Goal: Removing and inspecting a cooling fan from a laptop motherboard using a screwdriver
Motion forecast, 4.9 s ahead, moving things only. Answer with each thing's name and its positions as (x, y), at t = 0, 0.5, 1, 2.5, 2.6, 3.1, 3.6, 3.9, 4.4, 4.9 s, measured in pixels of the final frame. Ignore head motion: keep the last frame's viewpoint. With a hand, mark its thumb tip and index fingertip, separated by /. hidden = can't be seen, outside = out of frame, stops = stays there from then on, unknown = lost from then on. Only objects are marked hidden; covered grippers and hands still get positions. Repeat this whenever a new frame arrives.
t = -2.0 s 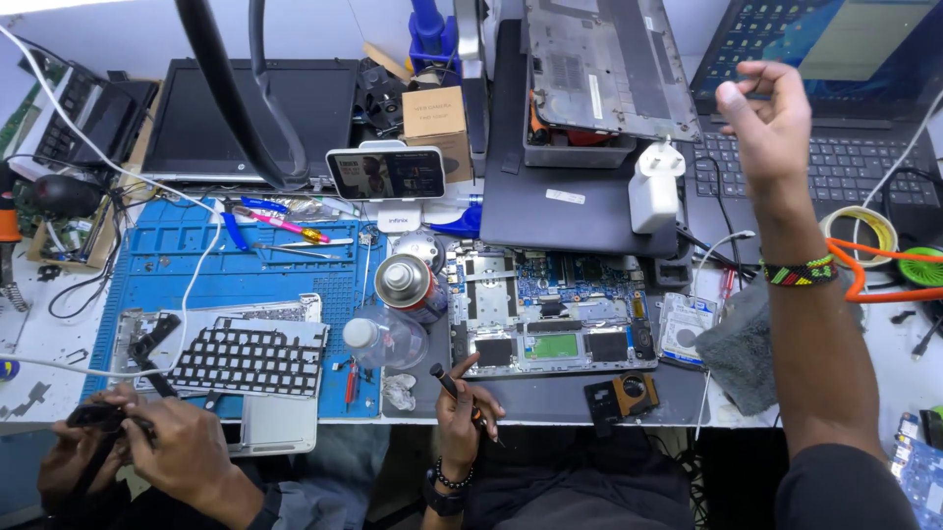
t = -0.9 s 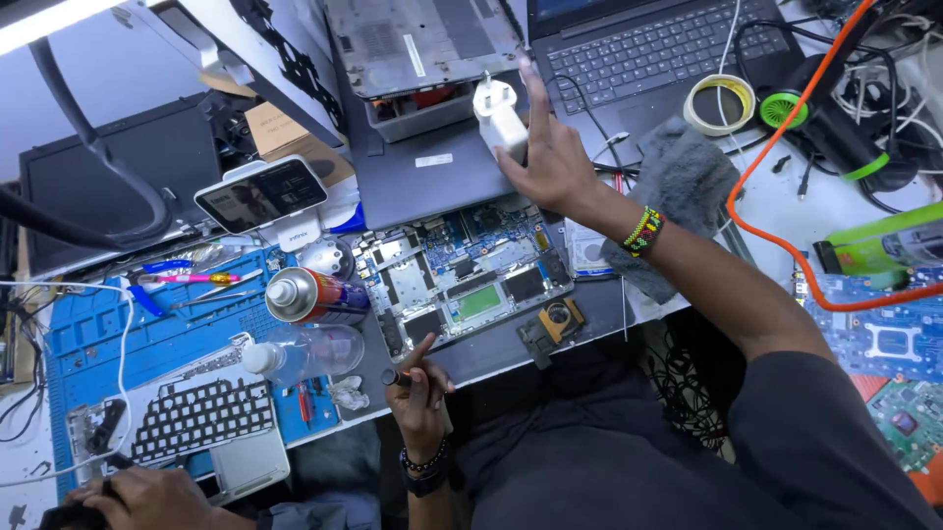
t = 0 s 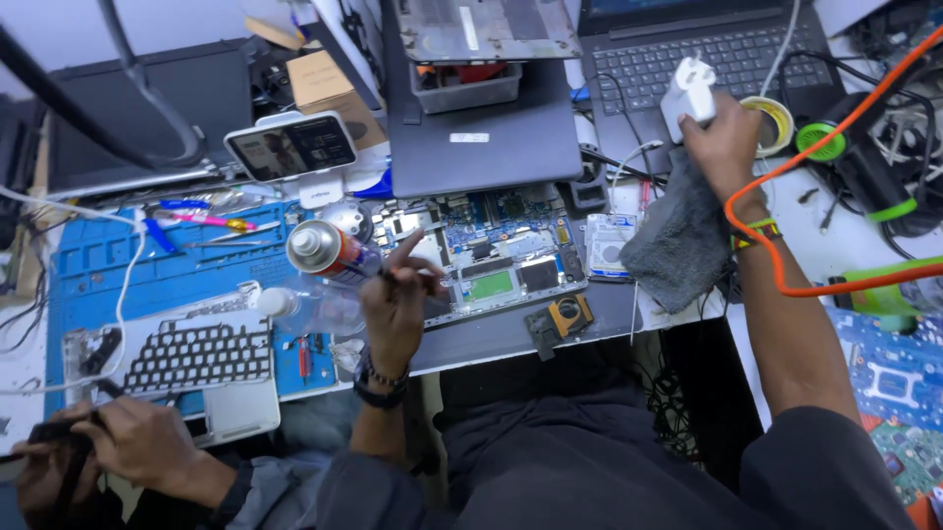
gray laptop bottom cover: (486, 25) (486, 25) (487, 21) (526, 133) (514, 116) (497, 86) (521, 98) (519, 95) (510, 118) (500, 129)
clear plastic tool tray with red multimeter: (466, 84) (466, 84) (466, 84) (457, 18) (460, 16) outside (490, 54) (484, 55) (482, 77) (481, 84)
orange and black screwdriver: (405, 283) (435, 104) (428, 115) (443, 49) (445, 44) (458, 3) (481, 116) (475, 113) (474, 105) (468, 208)
left hand: (408, 266)/(420, 229) (447, 100)/(425, 90) (432, 122)/(397, 90) (429, 57)/(435, 52) (422, 56)/(436, 48) (434, 21)/(450, 11) (459, 115)/(483, 98) (460, 112)/(484, 97) (454, 107)/(474, 100) (482, 195)/(478, 168)
right hand: (682, 116)/(702, 112) (604, 86)/(637, 41) (556, 35)/(554, 37) (611, 177)/(594, 185) (590, 156)/(575, 162) (561, 123)/(563, 134) (550, 123)/(537, 128) (555, 105)/(563, 115) (549, 110)/(590, 121) (545, 192)/(559, 177)

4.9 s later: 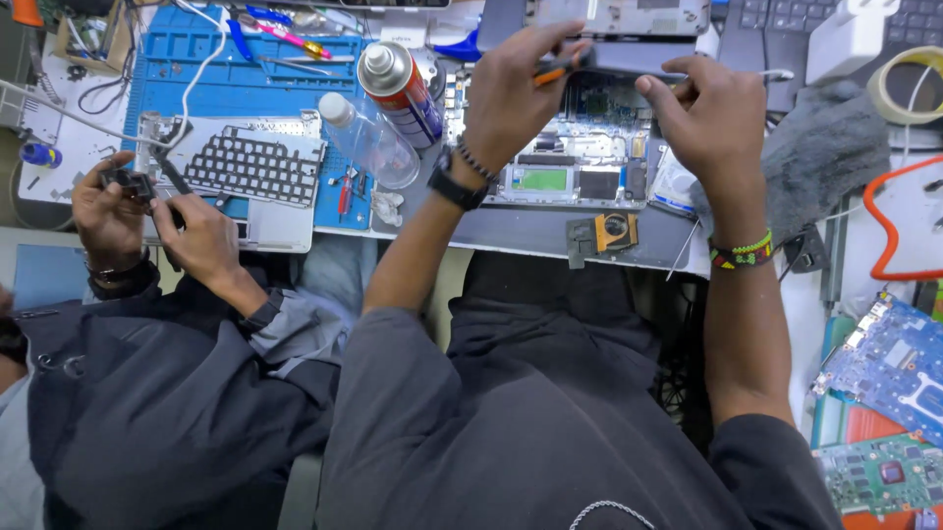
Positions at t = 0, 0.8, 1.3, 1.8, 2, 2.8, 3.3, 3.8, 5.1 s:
laptop chassis with blue motherboard: (548, 147) (542, 141) (542, 147) (551, 154) (555, 174) outside outside outside outside
orange and black screwdriver: (553, 74) (411, 204) (402, 189) (418, 197) (414, 225) (491, 92) outside (573, 16) (531, 34)
left hand: (573, 63)/(580, 24) (424, 187)/(432, 178) (420, 173)/(433, 174) (438, 180)/(451, 185) (436, 204)/(452, 213) (515, 66)/(531, 89) outside outside/(612, 16) (551, 0)/outside
right hand: (642, 79)/(663, 68) (631, 147)/(651, 145) (627, 133)/(659, 129) (660, 151)/(658, 138) (663, 168)/(665, 155) (826, 12)/outside outside outside outside

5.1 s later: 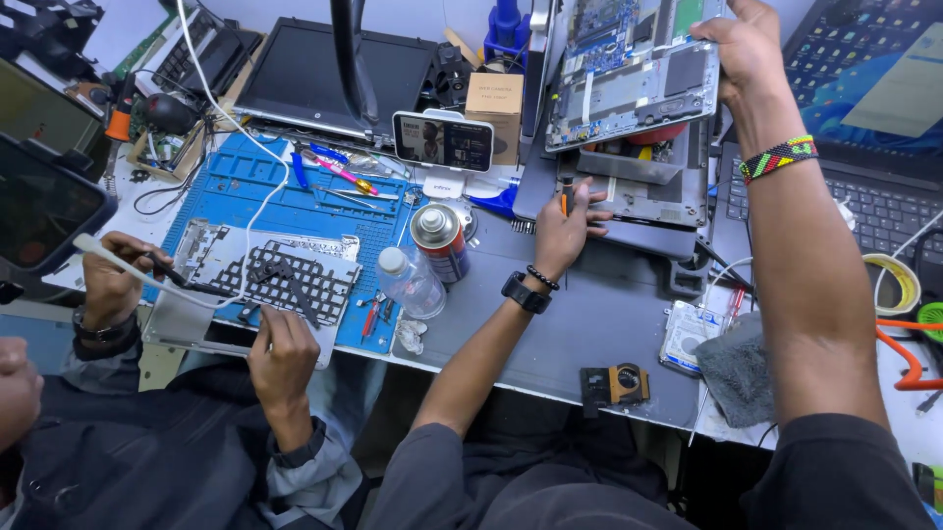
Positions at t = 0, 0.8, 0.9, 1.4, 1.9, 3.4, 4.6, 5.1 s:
laptop chassis with blue motherboard: (634, 66) (578, 77) (563, 88) (550, 86) (551, 136) hidden hidden hidden
orange and black screwdriver: (564, 203) (525, 194) (523, 196) (520, 181) (546, 327) (683, 366) (634, 324) (593, 326)
small cooling fan with yellow label: (628, 381) (628, 381) (628, 381) (628, 381) (628, 381) (628, 381) (628, 381) (592, 339)
copper and black heatsink plate: (614, 386) (614, 386) (614, 386) (614, 386) (614, 386) (614, 386) (614, 386) (571, 326)
left hand: (585, 184)/(595, 180) (543, 183)/(551, 180) (542, 183)/(550, 181) (539, 165)/(550, 165) (555, 306)/(580, 268) (570, 344)/(544, 285) (555, 308)/(536, 276) (566, 332)/(563, 286)

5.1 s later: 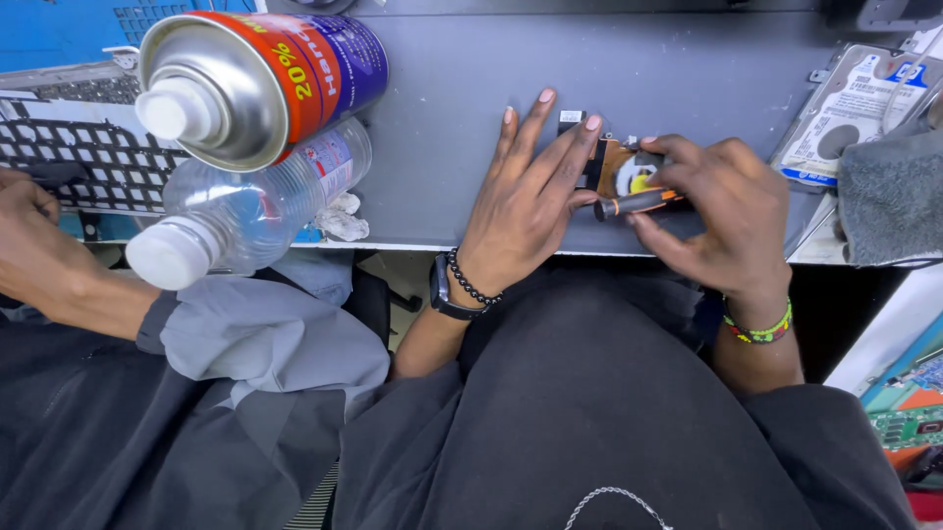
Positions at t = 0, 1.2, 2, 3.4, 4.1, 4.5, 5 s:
orange and black screwdriver: (648, 200) (700, 170) (690, 185) (750, 235) (702, 247) (689, 240) (753, 210)
small cooling fan with yellow label: (641, 180) (687, 175) (662, 178) (666, 209) (642, 247) (647, 260) (658, 205)
copper and black heatsink plate: (604, 165) (618, 171) (601, 170) (571, 182) stops
left hand: (595, 186)/(591, 123) (627, 195)/(637, 138) (628, 192)/(649, 127) (687, 270)/(672, 229) (678, 254)/(678, 251) (689, 283)/(684, 271) (675, 304)/(656, 247)
right hand: (633, 200)/(660, 180) (661, 203)/(720, 142) (709, 180)/(696, 138) (694, 265)/(757, 190) (699, 267)/(679, 232) (728, 260)/(656, 251) (761, 229)/(707, 221)

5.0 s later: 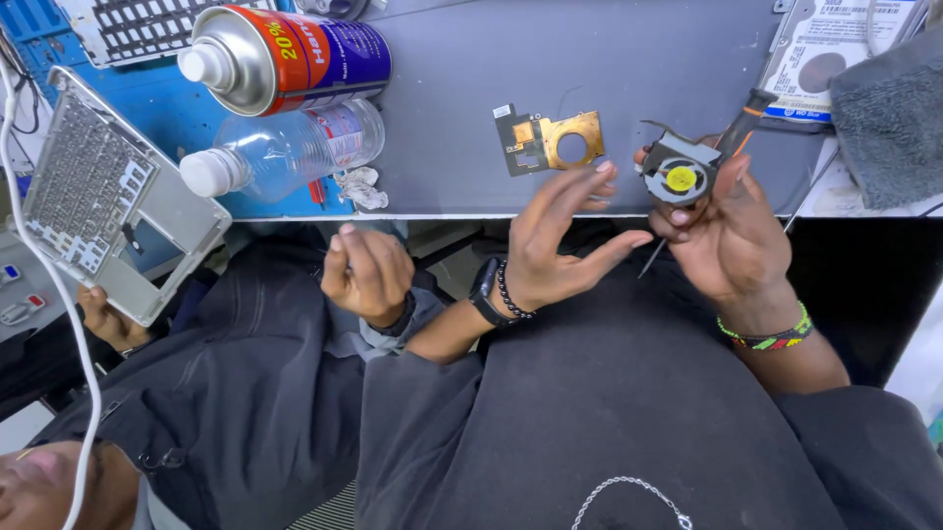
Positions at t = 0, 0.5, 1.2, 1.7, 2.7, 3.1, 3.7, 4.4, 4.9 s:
orange and black screwdriver: (732, 143) (713, 179) (714, 199) (686, 119) (614, 104) stops
small cooling fan with yellow label: (679, 175) (657, 200) (548, 230) (550, 238) (545, 195) (559, 185) (534, 175) (537, 185) (531, 197)
left hand: (645, 238)/(607, 172) (666, 216)/(636, 163) (575, 242)/(525, 196) (574, 251)/(535, 199) (566, 215)/(536, 156) (584, 207)/(549, 155) (556, 197)/(513, 142) (570, 198)/(516, 146) (562, 213)/(519, 151)
right hand: (738, 159)/(687, 160) (704, 184)/(670, 199) (664, 223)/(659, 178) (684, 143)/(687, 96) (612, 147)/(626, 93) (597, 176)/(592, 159) (569, 181)/(571, 157) (593, 164)/(586, 162) (625, 149)/(601, 140)

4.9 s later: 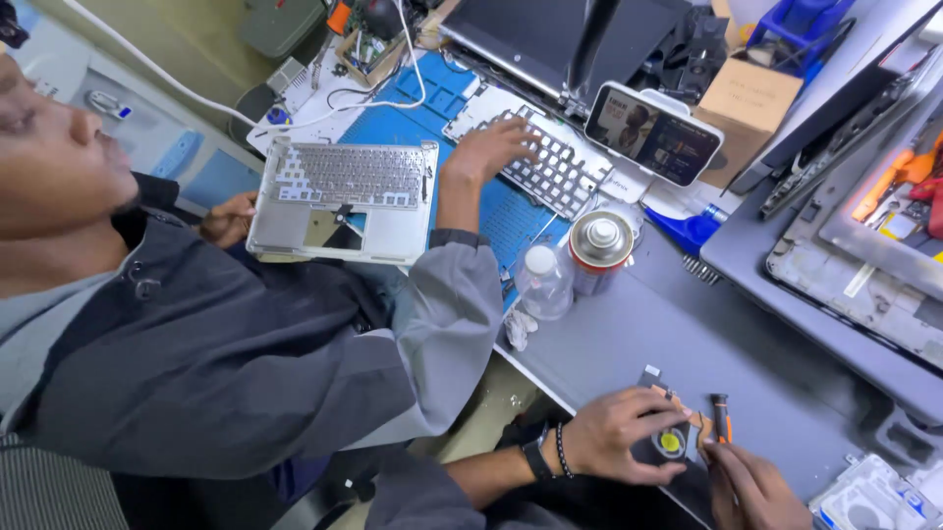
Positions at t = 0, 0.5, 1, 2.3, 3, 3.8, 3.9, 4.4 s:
small cooling fan with yellow label: (672, 440) (682, 448) (694, 487) (714, 478) (711, 452) (655, 385) (651, 389) (655, 395)
short thin black strip: hidden hidden hidden (769, 469) (769, 469) (769, 469) (769, 469) (681, 438)
left hand: (684, 466)/(689, 410) (697, 470)/(704, 425) (704, 504)/(719, 463) (718, 495)/(740, 459) (722, 471)/(731, 432) (665, 397)/(669, 356) (662, 400)/(665, 359) (665, 414)/(675, 371)
right hand: (717, 459)/(709, 442) (722, 464)/(711, 460) (817, 498)/(808, 498) (741, 480)/(739, 487) (760, 493)/(750, 509) (759, 477)/(751, 456) (760, 486)/(744, 464) (690, 462)/(681, 449)

